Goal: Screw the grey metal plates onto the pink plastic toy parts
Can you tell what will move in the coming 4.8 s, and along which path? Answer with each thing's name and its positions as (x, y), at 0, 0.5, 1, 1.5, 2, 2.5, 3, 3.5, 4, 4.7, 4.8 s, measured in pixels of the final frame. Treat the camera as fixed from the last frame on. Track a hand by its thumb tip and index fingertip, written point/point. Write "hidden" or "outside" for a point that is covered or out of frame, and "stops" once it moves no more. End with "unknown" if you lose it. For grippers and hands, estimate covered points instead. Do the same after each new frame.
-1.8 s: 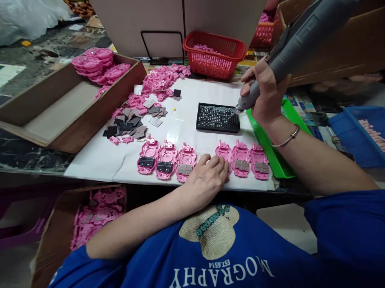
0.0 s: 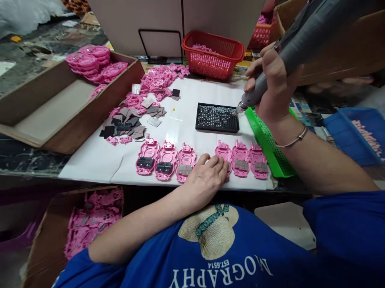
grey electric screwdriver: (301, 44) (292, 48) (289, 48) (291, 48) (305, 61) (295, 89) (331, 76) (316, 78) (306, 42) (294, 49) (294, 48)
pink toy part with grey plate: (186, 163) (186, 163) (186, 163) (186, 163) (186, 163) (186, 163) (186, 163) (185, 159) (217, 158) (223, 158) (223, 158)
pink toy part with grey plate: (223, 158) (223, 158) (223, 158) (223, 158) (223, 159) (224, 157) (222, 158) (256, 161) stops
left hand: (223, 173)/(226, 163) (221, 172)/(226, 163) (221, 172)/(226, 163) (221, 173)/(226, 163) (223, 173)/(226, 162) (224, 173)/(226, 161) (222, 173)/(226, 163) (206, 178)/(203, 161) (213, 174)/(219, 163) (224, 175)/(227, 162) (224, 174)/(227, 161)
right hand: (269, 48)/(261, 62) (257, 54)/(259, 62) (260, 53)/(255, 70) (257, 57)/(255, 72) (279, 55)/(269, 77) (256, 104)/(253, 105) (299, 82)/(279, 84) (307, 64)/(292, 69) (262, 55)/(259, 65) (257, 59)/(256, 71) (257, 58)/(256, 72)

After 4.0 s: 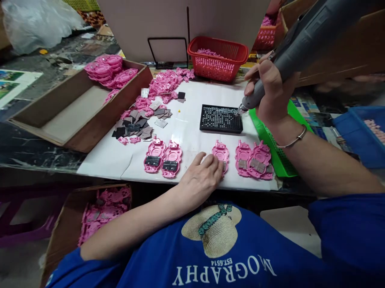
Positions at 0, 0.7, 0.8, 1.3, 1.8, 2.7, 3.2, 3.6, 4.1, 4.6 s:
grey electric screwdriver: (304, 44) (294, 51) (294, 50) (304, 39) (298, 83) (318, 47) (292, 49) (291, 49) (312, 52) (299, 83)
left hand: (217, 173)/(222, 163) (228, 174)/(231, 162) stops
right hand: (262, 58)/(260, 68) (258, 61)/(257, 73) (257, 61)/(258, 74) (267, 49)/(265, 63) (255, 99)/(252, 100) (274, 58)/(268, 64) (256, 59)/(254, 71) (257, 60)/(255, 75) (271, 58)/(267, 77) (263, 93)/(259, 99)

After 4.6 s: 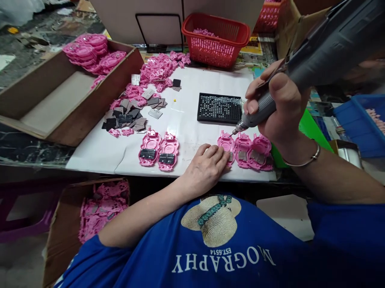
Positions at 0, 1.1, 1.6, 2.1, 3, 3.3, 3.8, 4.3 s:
grey electric screwdriver: (314, 59) (309, 69) outside (318, 64) (306, 24) (302, 24) (297, 46) (283, 56)
pink toy part with black plate: (168, 153) (168, 153) (168, 153) (168, 148) (218, 147) stops
pink toy part with grey plate: (226, 149) (226, 149) (239, 144) (251, 142) stops
left hand: (228, 166)/(230, 153) (229, 166)/(230, 153) (238, 161)/(241, 148) (180, 167)/(181, 153) (225, 164)/(225, 152) stops
right hand: (270, 73)/(263, 82) (258, 91)/(256, 105) unknown

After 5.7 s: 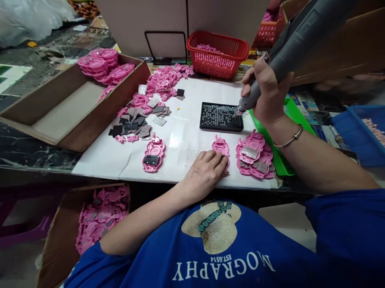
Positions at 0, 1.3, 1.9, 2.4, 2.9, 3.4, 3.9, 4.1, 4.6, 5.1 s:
grey electric screwdriver: (295, 46) (290, 75) (293, 68) (305, 41) (296, 46) (292, 49) (261, 71) (254, 73) (245, 78) (295, 42)
pink toy part with black plate: (153, 154) (153, 154) (153, 154) (154, 152) (183, 152) (208, 153) stops
left hand: (228, 170)/(227, 159) (228, 170)/(227, 160) (229, 170)/(228, 159) (169, 172)/(171, 161) (185, 170)/(191, 161) (212, 170)/(218, 162) (218, 170)/(216, 155) stops
right hand: (254, 63)/(251, 78) (251, 92)/(248, 96) (248, 93)/(246, 97) (260, 60)/(260, 68) (257, 64)/(256, 74) (256, 62)/(256, 72) (226, 84)/(226, 91) (220, 90)/(220, 93) (207, 103)/(212, 118) (255, 59)/(253, 64)

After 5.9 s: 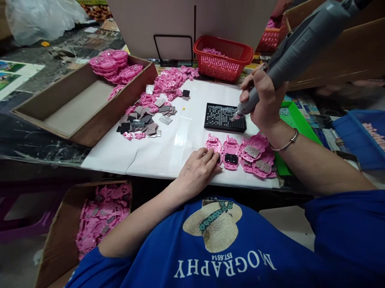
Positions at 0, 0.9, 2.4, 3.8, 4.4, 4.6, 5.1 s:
grey electric screwdriver: (288, 58) (277, 66) (382, 58) (359, 26) stops
pink toy part with black plate: (212, 150) (213, 150) (211, 150) (234, 146) (232, 148) (234, 154) (233, 159)
pink toy part with black plate: (231, 153) (231, 153) (231, 153) (231, 153) (231, 160) (234, 163) (234, 168)
bunch of pink toy parts with grey plates: (257, 158) (257, 158) (257, 158) (254, 157) (246, 159) (244, 158) (242, 159)
left hand: (221, 167)/(220, 156) (221, 168)/(219, 154) (212, 155)/(206, 129) (242, 149)/(239, 144) (244, 153)/(231, 129) (249, 154)/(229, 124) (250, 159)/(237, 144)
right hand: (253, 71)/(253, 79) (242, 79)/(239, 87) (307, 117)/(276, 106) (242, 179)/(256, 154) (242, 175)/(257, 153) (236, 175)/(253, 151) (232, 180)/(248, 150)

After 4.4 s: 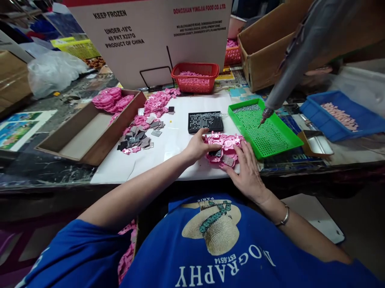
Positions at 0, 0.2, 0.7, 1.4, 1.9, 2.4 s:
pink toy part with black plate: (215, 146) (218, 150) (217, 155) (198, 154) (59, 239) (89, 254)
pink toy part with black plate: (215, 156) (218, 158) (217, 161) (195, 161) (44, 256) hidden
pink toy part with grey plate: (232, 144) (232, 144) (232, 146) (207, 136) (42, 216) hidden
bunch of pink toy parts with grey plates: (229, 153) (228, 152) (225, 154) (204, 148) (65, 226) (97, 247)
left hand: (223, 146)/(211, 130) (226, 147)/(209, 126) (223, 149)/(214, 140) (192, 147)/(189, 137) (27, 242)/(28, 232) (59, 247)/(67, 245)
right hand: (224, 166)/(232, 145) (221, 167)/(231, 144) (218, 173)/(226, 144) (203, 170)/(197, 140) (64, 266)/(30, 227) (103, 216)/(96, 206)

